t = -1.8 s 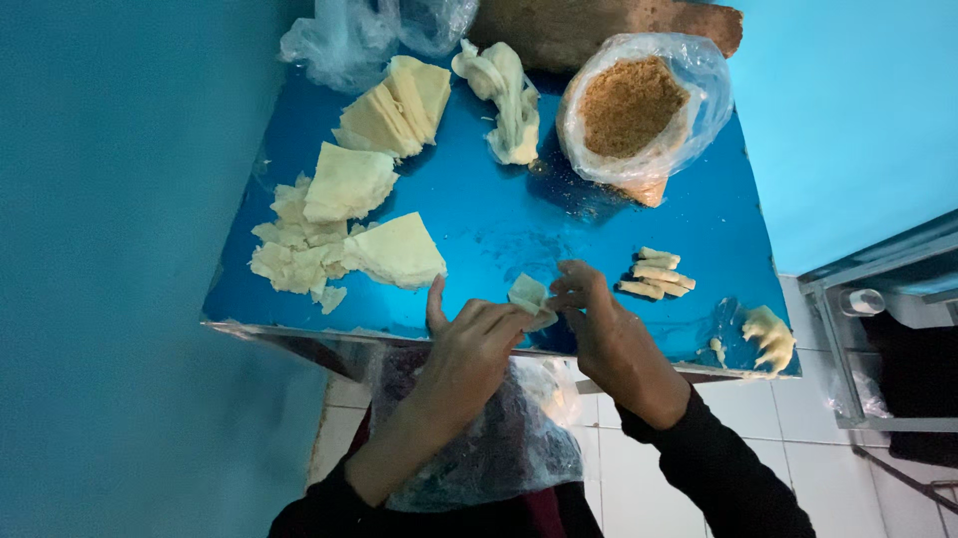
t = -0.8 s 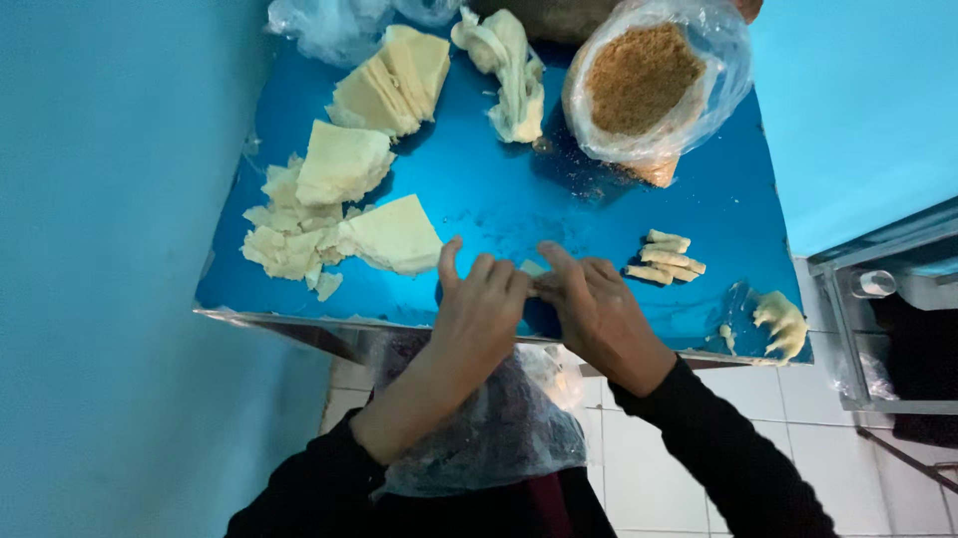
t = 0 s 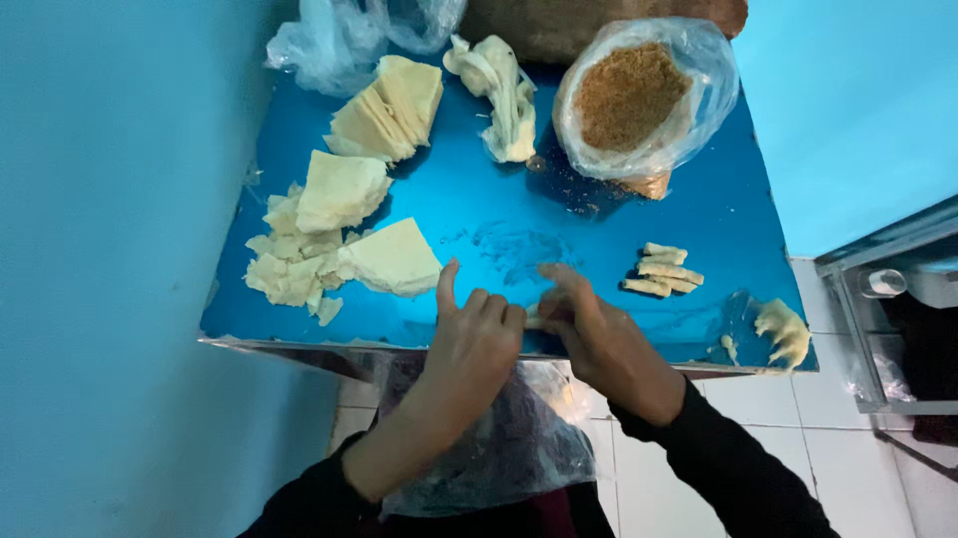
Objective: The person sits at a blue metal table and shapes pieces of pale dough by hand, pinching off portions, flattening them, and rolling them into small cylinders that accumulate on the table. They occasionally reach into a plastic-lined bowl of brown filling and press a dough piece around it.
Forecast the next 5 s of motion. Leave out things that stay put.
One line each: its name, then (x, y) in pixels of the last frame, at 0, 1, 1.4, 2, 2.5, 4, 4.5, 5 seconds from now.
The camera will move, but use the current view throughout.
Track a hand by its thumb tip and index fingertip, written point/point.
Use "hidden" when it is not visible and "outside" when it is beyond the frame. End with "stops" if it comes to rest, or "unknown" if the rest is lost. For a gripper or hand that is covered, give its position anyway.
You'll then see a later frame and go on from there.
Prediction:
thin pale dough wrapper (roll): (533, 317) (627, 247) (669, 215) stops
thin pale dough wrapper (roll): (394, 256) (394, 256) (394, 256) (398, 238) (611, 151) (596, 325) (552, 314) (551, 262)
left hand: (504, 329)/(507, 327) (362, 303)/(370, 283) (370, 321)/(382, 282) (396, 307)/(402, 255) (388, 308)/(394, 261) (589, 317)/(585, 312) (532, 304)/(539, 294) (523, 253)/(515, 272)
right hand: (554, 328)/(548, 273) (593, 268)/(581, 211) (412, 249)/(407, 200) (422, 235)/(425, 198) (601, 178)/(628, 135) (724, 370)/(737, 332) (581, 285)/(596, 237) (570, 275)/(614, 195)

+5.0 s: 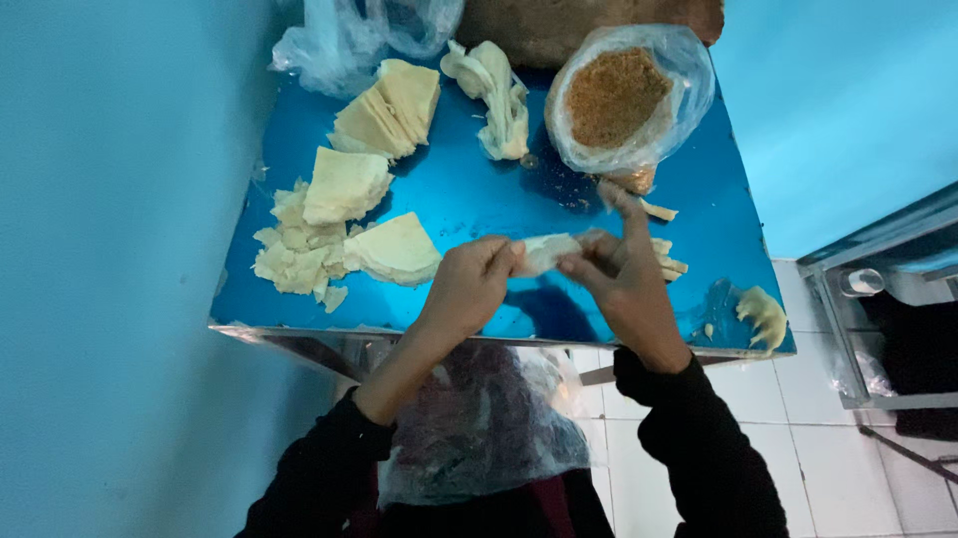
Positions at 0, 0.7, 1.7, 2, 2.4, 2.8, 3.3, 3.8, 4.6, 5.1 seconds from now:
thin pale dough wrapper (roll): (545, 253) (539, 296) (540, 299) (540, 298) (536, 298) (536, 299) (524, 299) (536, 299) (534, 281) (537, 283)
left hand: (519, 244)/(511, 264) (528, 347)/(528, 313) (530, 347)/(534, 315) (527, 352)/(533, 317) (505, 328)/(503, 301) (506, 314)/(493, 300) (502, 309)/(489, 305) (513, 309)/(511, 300) (518, 300)/(522, 288) (519, 306)/(522, 299)
right hand: (563, 264)/(602, 189) (591, 301)/(552, 251) (630, 261)/(590, 249) (611, 119)/(605, 93) (579, 133)/(599, 70) (611, 140)/(632, 105) (563, 318)/(542, 279) (585, 309)/(573, 262) (540, 305)/(537, 239) (552, 301)/(544, 247)

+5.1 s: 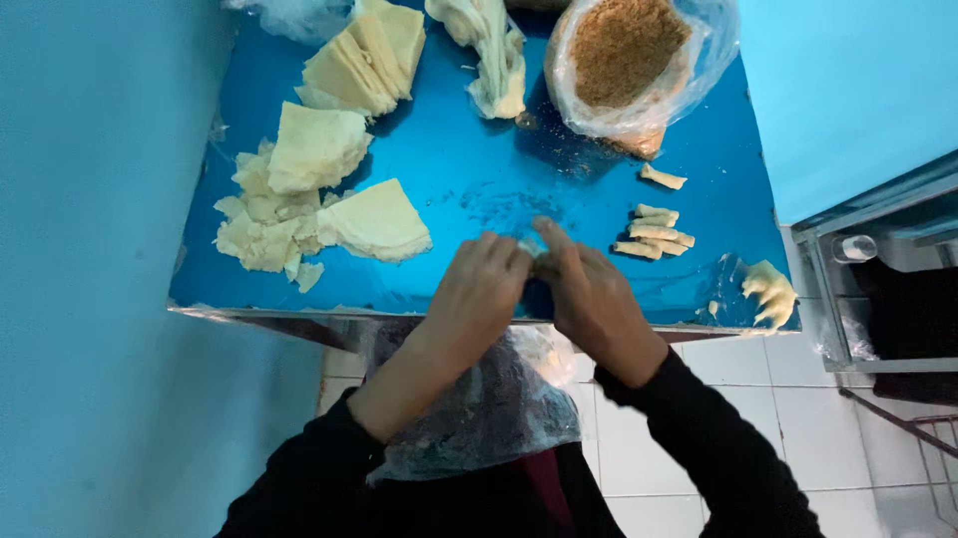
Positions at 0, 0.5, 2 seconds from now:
thin pale dough wrapper (roll): (533, 254) (532, 255) (636, 209)
left hand: (513, 278)/(516, 271) (505, 276)/(513, 259) (368, 270)/(370, 234)
right hand: (548, 274)/(541, 216) (546, 266)/(541, 219) (394, 243)/(382, 170)

